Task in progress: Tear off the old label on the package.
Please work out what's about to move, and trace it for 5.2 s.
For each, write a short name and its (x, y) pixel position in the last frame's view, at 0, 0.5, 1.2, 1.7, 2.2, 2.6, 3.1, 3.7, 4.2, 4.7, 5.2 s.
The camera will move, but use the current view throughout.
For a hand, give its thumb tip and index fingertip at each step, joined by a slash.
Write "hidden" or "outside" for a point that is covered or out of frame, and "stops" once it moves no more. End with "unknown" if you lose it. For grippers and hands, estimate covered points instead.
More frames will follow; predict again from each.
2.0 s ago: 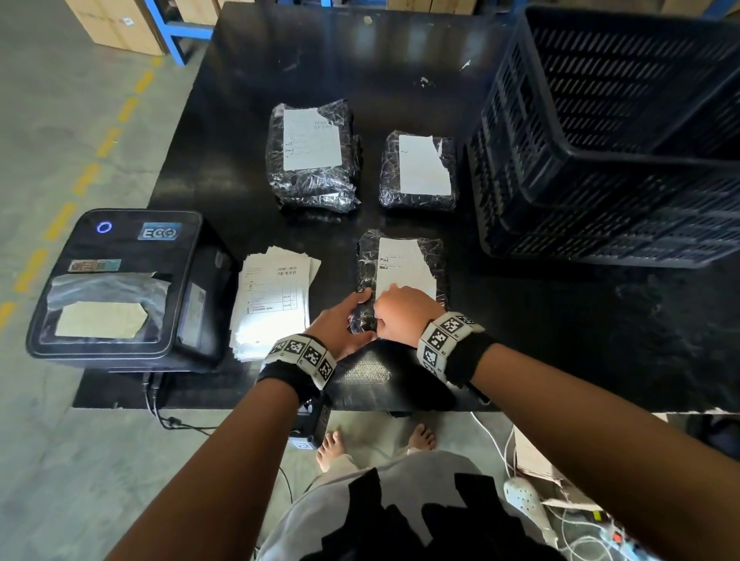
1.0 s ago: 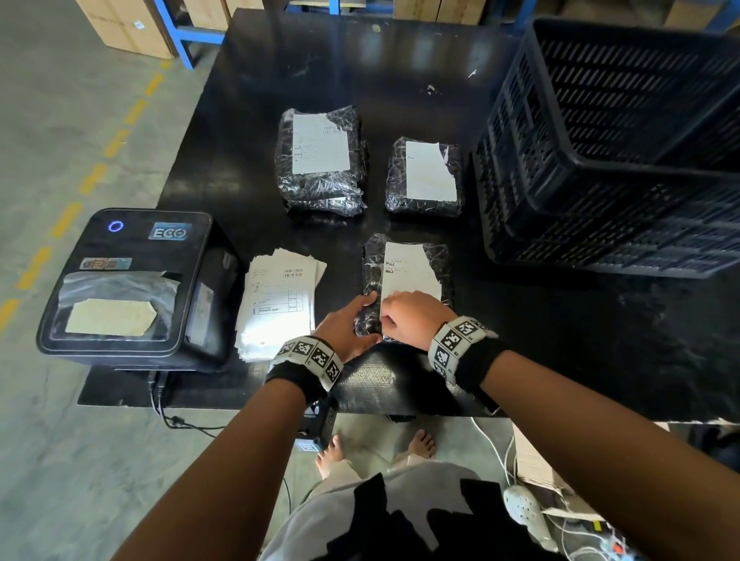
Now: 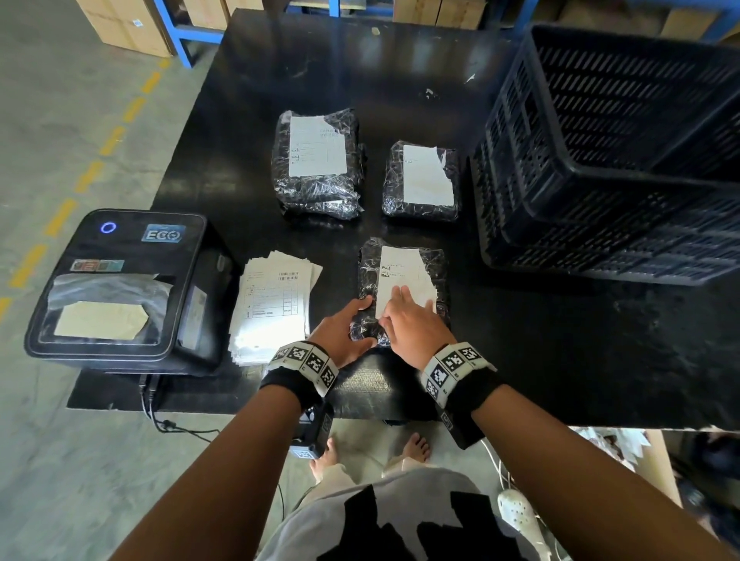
left hand: (375, 341)/(370, 298) (375, 341)/(371, 299) (381, 321)/(371, 301) (380, 322)/(371, 301) (382, 323)/(371, 302) (408, 334)/(379, 275) stops
right hand: (387, 318)/(390, 314) (392, 304)/(396, 297) (405, 310)/(408, 314) (409, 293)/(413, 292) (412, 330)/(411, 312) (413, 326)/(419, 330) (411, 315)/(415, 312) (416, 306)/(418, 305) (420, 295)/(423, 297) (427, 288)/(433, 291) (397, 308)/(404, 282)

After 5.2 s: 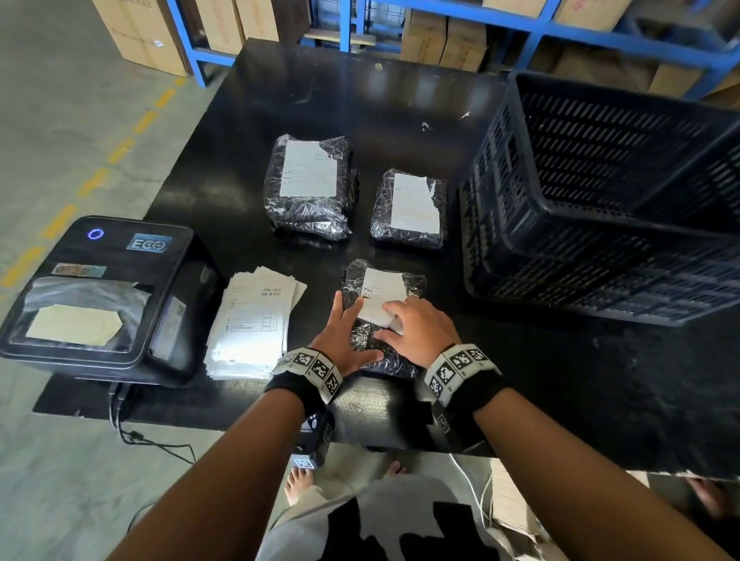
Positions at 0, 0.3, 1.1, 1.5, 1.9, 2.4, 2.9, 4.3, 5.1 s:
left hand: (382, 356)/(361, 297) (382, 354)/(361, 296) (383, 351)/(359, 293) (383, 350)/(359, 291) (382, 352)/(357, 296) (383, 352)/(357, 295) (372, 341)/(359, 299) (378, 328)/(359, 277) (372, 306)/(363, 269)
right hand: (374, 331)/(384, 305) (383, 317)/(389, 317) (391, 313)/(397, 318) (397, 310)/(402, 315) (392, 310)/(397, 314) (377, 308)/(406, 289) (382, 286)/(412, 255) (375, 299)/(390, 289) (372, 285)/(374, 290)

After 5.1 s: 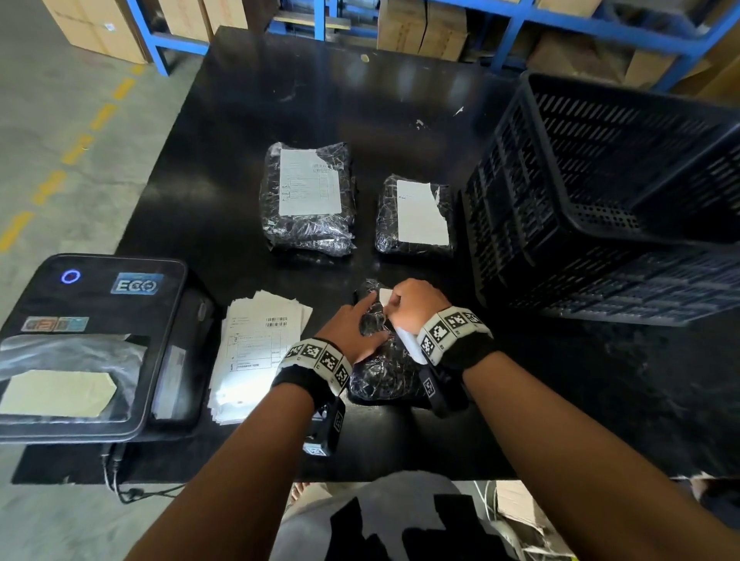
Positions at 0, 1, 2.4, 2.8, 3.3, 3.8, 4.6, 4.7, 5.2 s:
black plastic-wrapped package: (391, 345) (397, 344) (400, 342) (401, 345) (403, 348) (409, 350) (409, 346) stops
old white label with torn corner: (401, 327) (410, 334) (410, 330) (411, 335) (411, 335) (414, 337) (416, 344) stops
left hand: (388, 332)/(374, 290) (391, 328)/(377, 287) (389, 326)/(374, 287) (392, 325)/(377, 287) (383, 355)/(371, 309) (406, 383)/(380, 312) stops
right hand: (386, 309)/(390, 315) (384, 287)/(396, 297) (395, 288)/(401, 295) (409, 292)/(409, 303) (402, 293)/(400, 294) (409, 299)/(412, 306) (416, 317)/(428, 326) (421, 319)/(433, 328) (439, 337)/(447, 345)

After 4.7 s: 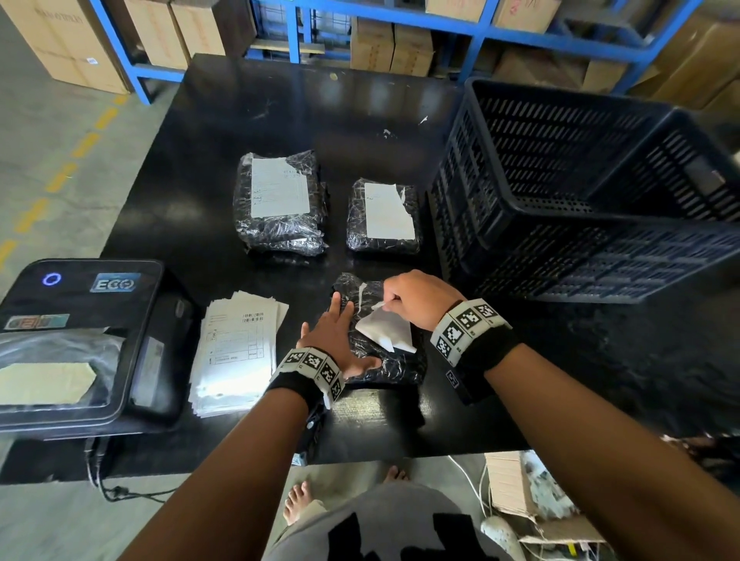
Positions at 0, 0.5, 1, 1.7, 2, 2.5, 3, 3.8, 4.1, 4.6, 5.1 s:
old white label with torn corner: (386, 329) (385, 330) (386, 326) (388, 322) (388, 322) (388, 322) (388, 322) (387, 321) (385, 326) (389, 326) (406, 334)
small white label scrap: hidden hidden (396, 303) (417, 299) (439, 321) (448, 348) (445, 344) hidden hidden hidden hidden
right hand: (385, 302)/(396, 309) (401, 316)/(410, 324) (404, 303)/(398, 296) (418, 284)/(417, 287) (444, 318)/(432, 314) (454, 345)/(453, 321) (450, 347)/(447, 342) (405, 310)/(397, 281) (389, 304)/(386, 305) (395, 314)/(403, 321) (420, 325)/(422, 330)

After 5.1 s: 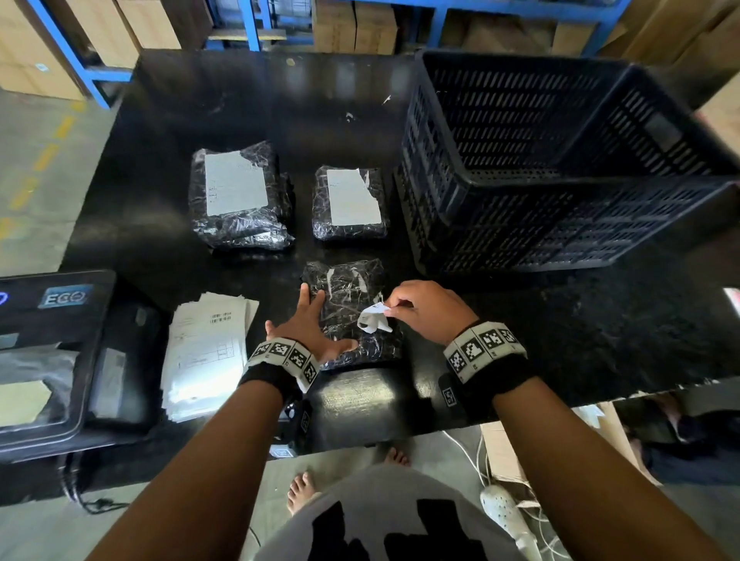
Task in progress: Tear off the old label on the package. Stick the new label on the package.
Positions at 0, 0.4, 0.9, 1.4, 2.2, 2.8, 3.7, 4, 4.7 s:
old white label with torn corner: (373, 318) (380, 317) (442, 299) (432, 322) stops
left hand: (359, 344)/(324, 292) (358, 344)/(324, 291) (359, 347)/(325, 290) (359, 347)/(323, 290) (359, 347)/(325, 288) (360, 347)/(326, 286) (233, 358)/(193, 329) (227, 376)/(198, 337) (223, 386)/(177, 346)
right hand: (386, 308)/(389, 312) (395, 309)/(398, 313) (453, 291)/(454, 295) (439, 322)/(440, 305) (439, 325)/(457, 299) (440, 322)/(442, 304) (265, 337)/(262, 338) (225, 355)/(241, 340) (231, 342)/(238, 351)

